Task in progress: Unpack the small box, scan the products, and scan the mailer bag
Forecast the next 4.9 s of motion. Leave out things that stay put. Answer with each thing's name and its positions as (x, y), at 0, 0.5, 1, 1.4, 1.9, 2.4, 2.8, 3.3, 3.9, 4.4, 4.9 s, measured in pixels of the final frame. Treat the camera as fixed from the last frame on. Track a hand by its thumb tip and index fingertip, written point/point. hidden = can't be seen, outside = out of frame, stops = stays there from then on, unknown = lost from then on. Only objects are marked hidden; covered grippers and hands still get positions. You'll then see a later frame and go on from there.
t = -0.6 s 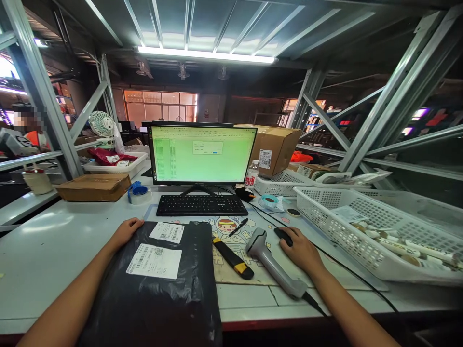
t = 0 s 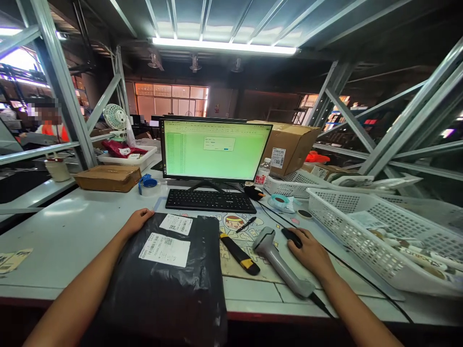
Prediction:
gray barcode scanner: (279, 264) (278, 257) (235, 222) (186, 228) (192, 227) (229, 231) (270, 257) (274, 261) stops
right hand: (290, 238)/(288, 229) (266, 259)/(271, 248) (214, 233)/(232, 240) (170, 245)/(190, 247) (180, 239)/(205, 243) (222, 239)/(229, 237) (268, 248)/(274, 238) (290, 241)/(289, 229) stops

